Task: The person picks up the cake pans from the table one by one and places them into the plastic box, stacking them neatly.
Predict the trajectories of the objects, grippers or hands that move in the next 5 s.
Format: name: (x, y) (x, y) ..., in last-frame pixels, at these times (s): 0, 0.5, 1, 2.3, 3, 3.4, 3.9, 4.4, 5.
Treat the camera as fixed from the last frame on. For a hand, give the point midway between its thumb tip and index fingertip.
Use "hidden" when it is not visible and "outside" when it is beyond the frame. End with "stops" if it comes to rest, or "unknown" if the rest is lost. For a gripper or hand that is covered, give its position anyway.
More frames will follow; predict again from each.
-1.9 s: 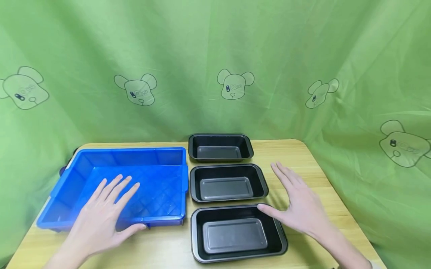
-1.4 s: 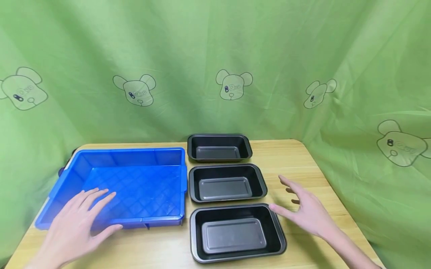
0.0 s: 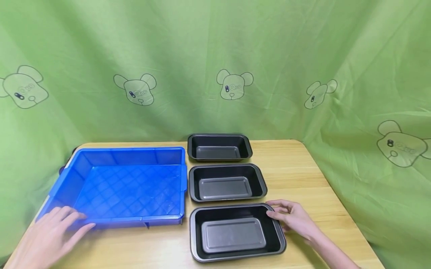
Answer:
black metal loaf pan: (237, 232) (237, 233) (238, 233) (236, 227) (218, 209) (205, 196) (187, 184) (172, 175) (148, 169)
right hand: (276, 207) (274, 208) (277, 210) (280, 203) (266, 185) (254, 174) (237, 162) (224, 156) (204, 151)

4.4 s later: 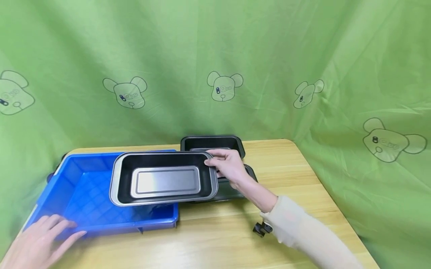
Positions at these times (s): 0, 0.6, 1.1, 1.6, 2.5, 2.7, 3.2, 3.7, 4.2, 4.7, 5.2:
black metal loaf pan: (164, 178) (140, 173) (123, 171) (110, 176) (102, 187) (102, 191) stops
right hand: (217, 157) (197, 153) (182, 153) (168, 156) (155, 167) (154, 170) (153, 173) (154, 175) (154, 176) (159, 168) (176, 158)

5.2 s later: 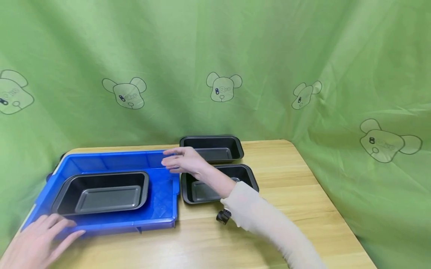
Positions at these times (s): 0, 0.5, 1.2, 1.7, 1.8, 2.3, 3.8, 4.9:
black metal loaf pan: (219, 185) (219, 185) (219, 185) (219, 185) (219, 185) (219, 185) (220, 184) (228, 181)
right hand: (175, 158) (205, 151) (242, 153) (262, 159) (262, 161) (258, 167) (252, 168) (264, 167)

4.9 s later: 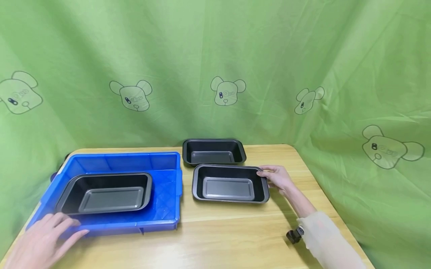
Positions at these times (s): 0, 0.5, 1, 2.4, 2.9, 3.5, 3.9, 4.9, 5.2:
black metal loaf pan: (230, 184) (236, 182) (241, 176) (212, 162) (191, 162) (169, 166) (155, 169) (132, 173) (124, 175)
right hand: (266, 170) (272, 169) (280, 164) (255, 149) (238, 149) (219, 150) (206, 151) (183, 155) (176, 156)

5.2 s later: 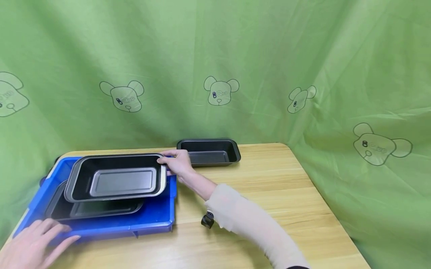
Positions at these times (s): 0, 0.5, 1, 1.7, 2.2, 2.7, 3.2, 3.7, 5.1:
black metal loaf pan: (116, 177) (105, 184) (97, 191) (96, 194) stops
right hand: (169, 157) (158, 161) (150, 166) (149, 171) (151, 173) (157, 168) (172, 160) (196, 147) (249, 141)

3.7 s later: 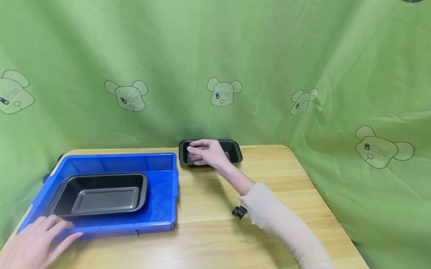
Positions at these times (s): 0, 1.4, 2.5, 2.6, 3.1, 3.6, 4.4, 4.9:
right hand: (199, 147) (251, 142) (245, 151) (244, 150) (245, 151) (246, 153) (250, 151) (251, 151)

